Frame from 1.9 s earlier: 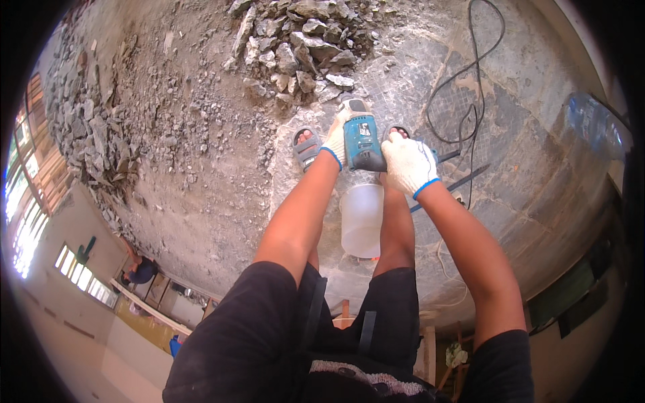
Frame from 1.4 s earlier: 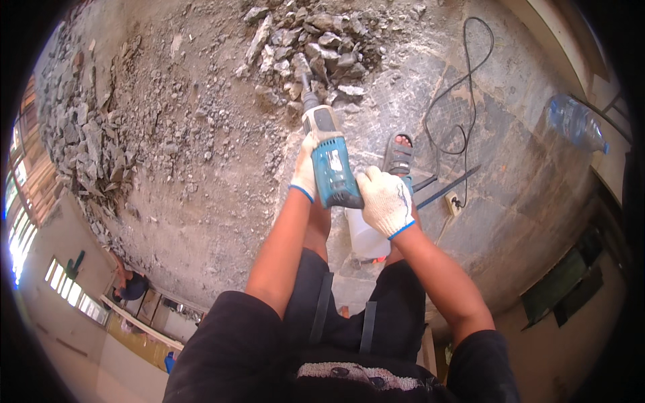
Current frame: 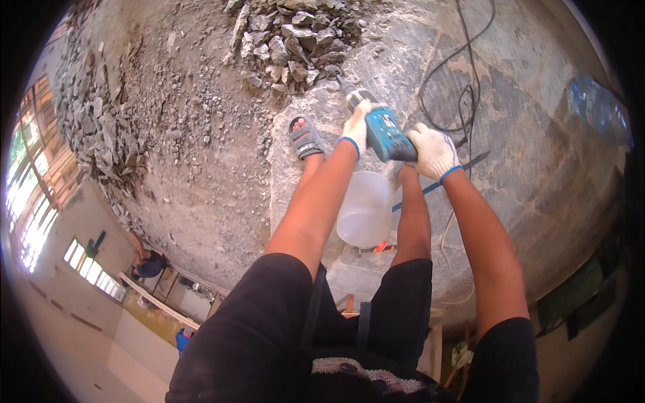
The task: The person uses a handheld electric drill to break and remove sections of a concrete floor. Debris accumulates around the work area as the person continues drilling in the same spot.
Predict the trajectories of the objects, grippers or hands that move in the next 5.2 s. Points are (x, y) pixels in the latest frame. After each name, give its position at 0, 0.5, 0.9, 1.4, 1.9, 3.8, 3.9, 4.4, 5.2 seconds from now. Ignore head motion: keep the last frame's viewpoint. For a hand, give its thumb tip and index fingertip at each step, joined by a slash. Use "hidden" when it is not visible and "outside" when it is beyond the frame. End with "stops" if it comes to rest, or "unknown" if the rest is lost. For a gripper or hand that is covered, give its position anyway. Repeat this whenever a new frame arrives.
teal electric hammer drill: (383, 129) (378, 133) (366, 123) (371, 130) (368, 139) (340, 168) (338, 167) (343, 158) (348, 148)
left hand: (366, 101)/(382, 107) (369, 104)/(376, 107) (348, 92)/(365, 96) (351, 101)/(367, 107) (344, 109)/(360, 111) (327, 159)/(340, 155) (326, 155)/(340, 153) (329, 143)/(346, 145) (335, 131)/(353, 136)
right hand: (415, 156)/(410, 142) (410, 152)/(407, 142) (404, 147)/(399, 136) (407, 154)/(397, 141) (410, 162)/(399, 149) (364, 198)/(363, 186) (364, 197)/(364, 187) (370, 185)/(369, 178) (379, 171)/(373, 162)

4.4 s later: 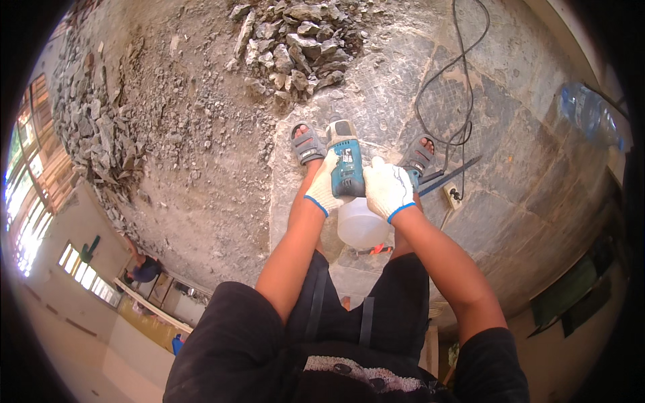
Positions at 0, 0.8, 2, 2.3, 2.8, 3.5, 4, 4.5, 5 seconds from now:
teal electric hammer drill: (347, 163) (350, 154) (273, 149) (313, 175) (393, 138) (399, 120) (402, 118) (397, 118) (393, 118)
left hand: (333, 149)/(349, 151) (338, 138)/(354, 142) (257, 111)/(281, 117) (313, 135)/(321, 136) (378, 97)/(394, 109) (376, 87)/(392, 92) (370, 93)/(394, 94) (380, 95)/(396, 100) (371, 91)/(392, 98)
right hand: (372, 188)/(371, 182) (380, 175)/(374, 167) (313, 183)/(306, 164) (342, 212)/(339, 194) (427, 167)/(424, 156) (437, 139)/(435, 131) (442, 132)/(439, 124) (433, 133)/(430, 127) (428, 132)/(426, 127)

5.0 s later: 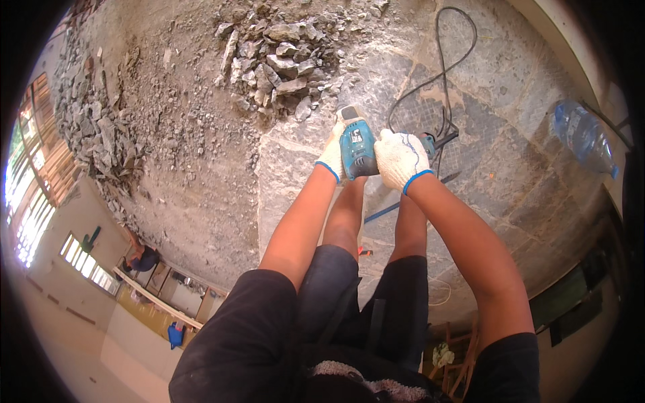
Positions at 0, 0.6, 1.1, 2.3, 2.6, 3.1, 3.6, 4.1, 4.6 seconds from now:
teal electric hammer drill: (357, 145) (354, 147) (353, 138) (351, 158) (355, 172) (347, 161) (349, 159) (349, 159) (344, 153)
left hand: (340, 116)/(361, 123) (341, 118)/(359, 124) (340, 110)/(356, 114) (334, 126)/(353, 127) (341, 146)/(358, 141) (333, 135)/(355, 134) (334, 134)/(353, 133) (337, 131)/(355, 134) (334, 124)/(350, 128)
right hand: (387, 162)/(386, 156) (384, 165)/(383, 158) (387, 166)/(381, 154) (385, 183)/(380, 173) (388, 193)/(383, 184) (378, 182)/(375, 173) (381, 181)/(378, 170) (378, 178)/(377, 170) (372, 170)/(371, 161)

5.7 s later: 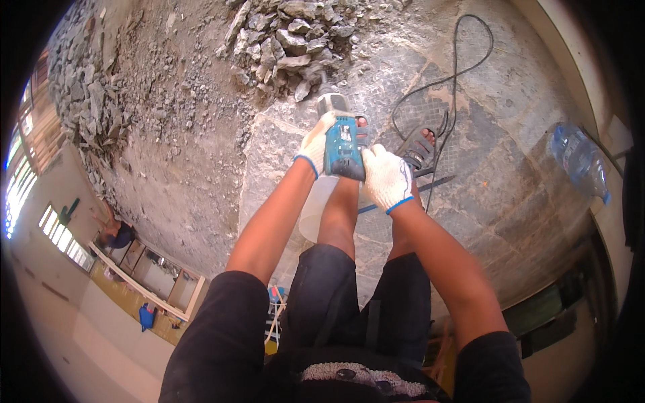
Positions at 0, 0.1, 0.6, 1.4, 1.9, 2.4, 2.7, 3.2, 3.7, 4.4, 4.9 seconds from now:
teal electric hammer drill: (342, 142) (337, 143) (362, 140) (373, 110) (377, 112) (367, 101) (375, 101) (352, 129) (383, 139) (416, 106) (411, 94)
left hand: (332, 112)/(348, 118) (321, 115)/(336, 118) (351, 106)/(366, 111) (359, 82)/(374, 84) (362, 87)/(376, 86) (351, 76)/(370, 77) (355, 77)/(371, 79) (341, 99)/(354, 103) (373, 110)/(385, 111) (394, 79)/(412, 80) (391, 69)/(405, 71)
right hand: (370, 172)/(368, 159) (369, 174)/(365, 160) (394, 174)/(393, 161) (413, 138)/(410, 124) (413, 134)/(412, 124) (404, 121)/(401, 113) (409, 121)/(404, 110) (387, 160)/(382, 147) (414, 178)/(413, 161) (452, 130)/(449, 119) (447, 115)/(444, 106)

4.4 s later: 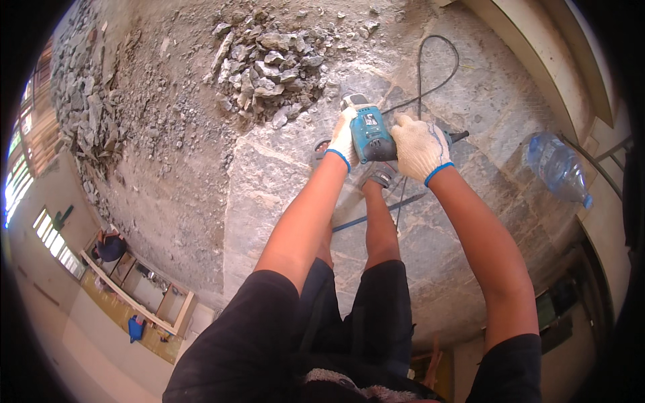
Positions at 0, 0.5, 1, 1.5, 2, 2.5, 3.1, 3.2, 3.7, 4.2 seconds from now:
teal electric hammer drill: (370, 130) (365, 120) (375, 125) (368, 134) (362, 144) (318, 119) (361, 147) (359, 150) (368, 149) (364, 143)
left hand: (351, 106)/(369, 106) (349, 97)/(363, 98) (354, 104)/(369, 103) (357, 112)/(366, 113) (351, 121)/(352, 122) (307, 95)/(319, 93) (354, 120)/(363, 122) (354, 120)/(365, 125) (358, 121)/(367, 125) (354, 111)/(366, 117)
right hand: (402, 150)/(400, 140) (398, 137)/(395, 129) (407, 147)/(404, 135) (401, 155)/(398, 149) (386, 167)/(386, 159) (348, 150)/(346, 138) (386, 183)/(385, 169) (385, 185)/(385, 173) (395, 179)/(394, 173) (389, 176)/(390, 167)

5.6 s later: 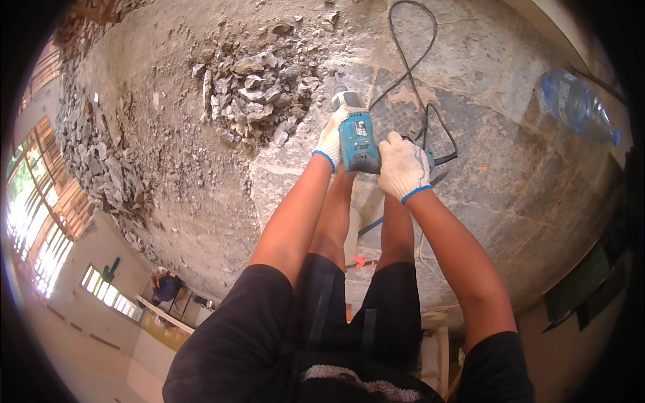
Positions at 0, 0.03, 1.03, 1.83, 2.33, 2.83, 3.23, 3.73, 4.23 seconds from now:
teal electric hammer drill: (357, 137) (357, 137) (351, 134) (358, 136) (364, 117) (361, 138) (362, 156) (368, 155) (369, 152)
left hand: (344, 108)/(356, 110) (344, 108)/(355, 110) (333, 111)/(346, 107) (343, 106)/(356, 108) (340, 93)/(356, 93) (339, 112)/(353, 110) (346, 127)/(361, 127) (348, 131)/(361, 130) (348, 126)/(359, 123)
right hand: (388, 167)/(386, 157) (388, 167)/(386, 157) (388, 169)/(383, 154) (392, 168)/(390, 150) (402, 140)/(397, 128) (400, 165)/(393, 152) (397, 183)/(393, 173) (402, 178)/(398, 170) (404, 173)/(401, 167)

